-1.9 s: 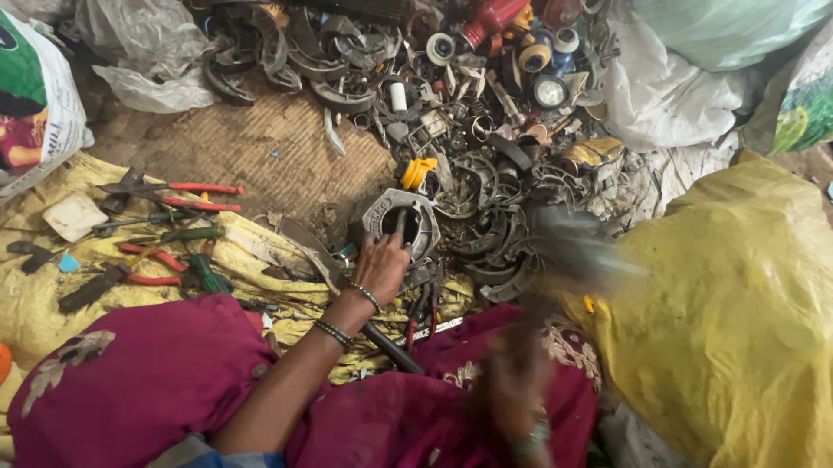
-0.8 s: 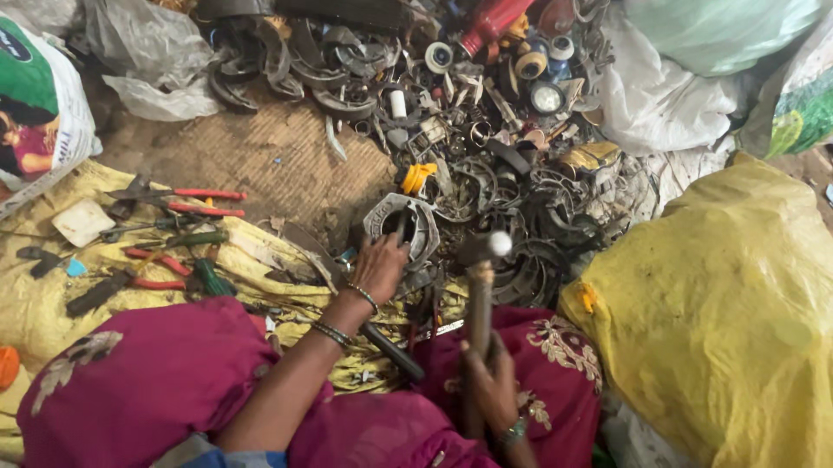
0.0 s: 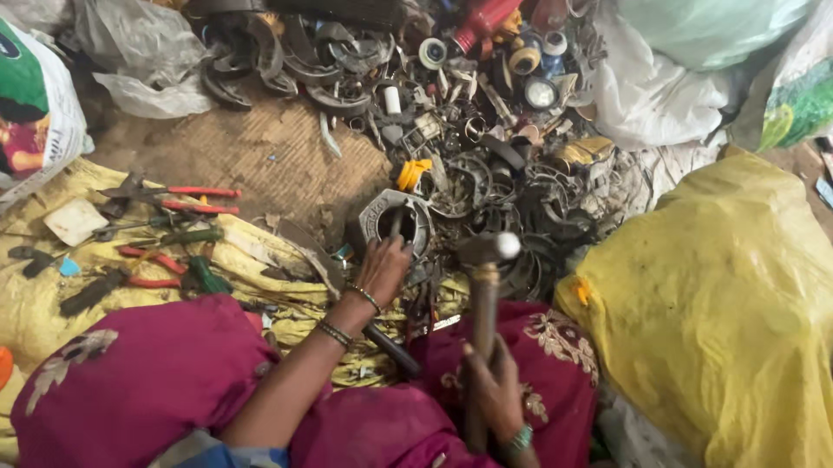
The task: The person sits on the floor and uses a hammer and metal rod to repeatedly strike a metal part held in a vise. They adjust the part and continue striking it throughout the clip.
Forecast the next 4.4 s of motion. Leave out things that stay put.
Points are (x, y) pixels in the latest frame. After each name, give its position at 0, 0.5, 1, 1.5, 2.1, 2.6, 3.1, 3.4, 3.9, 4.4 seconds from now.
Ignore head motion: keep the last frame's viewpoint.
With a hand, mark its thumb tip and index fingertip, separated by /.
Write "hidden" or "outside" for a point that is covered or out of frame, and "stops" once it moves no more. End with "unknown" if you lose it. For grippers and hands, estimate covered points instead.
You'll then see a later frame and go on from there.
wooden-handled hammer: (484, 319) (523, 316) (585, 318) (455, 320) (484, 325) (455, 324) (457, 327) (456, 326) (467, 314) (481, 297)
curved metal brake shoe: (396, 226) (397, 227) (396, 228) (397, 224) (399, 229) (402, 217) (385, 213) (397, 222) (396, 228) (396, 231)
left hand: (399, 261)/(407, 254) (402, 260)/(409, 251) (405, 253)/(404, 251) (401, 251)/(408, 240) (397, 257)/(404, 253) (402, 244)/(403, 222) (390, 207)/(377, 193) (391, 250)/(387, 248) (390, 260)/(393, 259) (393, 268)/(397, 269)
right hand: (471, 352)/(476, 343) (475, 354)/(496, 332) (532, 357)/(547, 337) (438, 352)/(458, 329) (456, 365)/(469, 346) (449, 346)/(448, 341) (453, 342)/(448, 345) (451, 342)/(447, 344) (454, 350)/(463, 328) (463, 328)/(476, 316)

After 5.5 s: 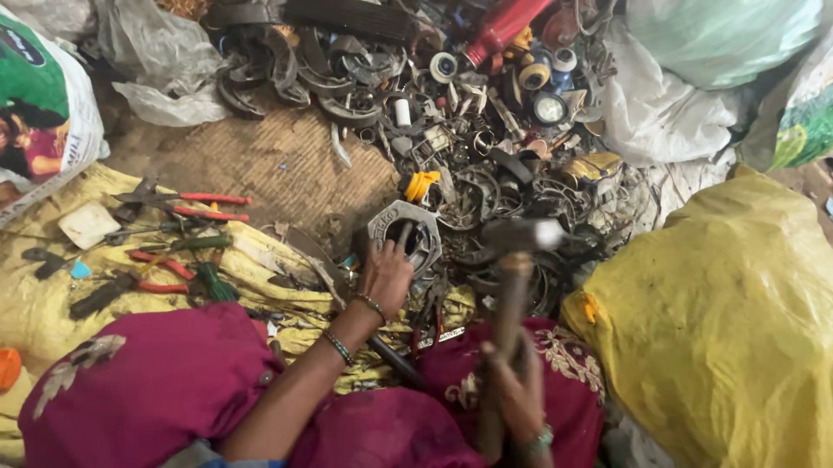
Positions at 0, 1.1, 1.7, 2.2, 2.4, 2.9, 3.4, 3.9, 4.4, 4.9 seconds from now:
wooden-handled hammer: (509, 309) (509, 312) (713, 356) (494, 313) (622, 320) (485, 331) (478, 327) (469, 325) (525, 331) (552, 326)
right hand: (488, 352)/(498, 335) (475, 351)/(489, 334) (579, 376)/(592, 355) (476, 356)/(481, 341) (548, 361)/(559, 343) (473, 366)/(480, 348) (459, 360)/(470, 345) (454, 355)/(461, 338) (486, 365)/(495, 354) (513, 375)/(524, 354)

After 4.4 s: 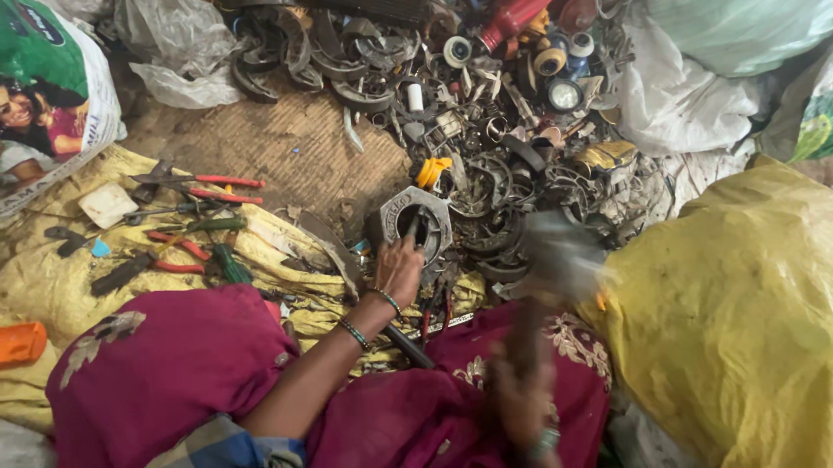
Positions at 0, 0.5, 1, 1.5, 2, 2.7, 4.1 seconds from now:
wooden-handled hammer: (534, 319) (562, 314) (481, 326) (462, 327) (474, 320) (484, 313) (462, 329)
left hand: (414, 260)/(418, 261) (414, 258)/(416, 255) (415, 258)/(415, 248) (413, 247)/(415, 231) (413, 257)/(414, 256) (413, 259)/(413, 258) (408, 248)/(412, 239)
right hand: (494, 351)/(503, 341) (522, 361)/(532, 341) (472, 347)/(477, 335) (455, 344)/(455, 328) (464, 348)/(470, 331) (471, 346)/(477, 332) (452, 350)/(460, 331)

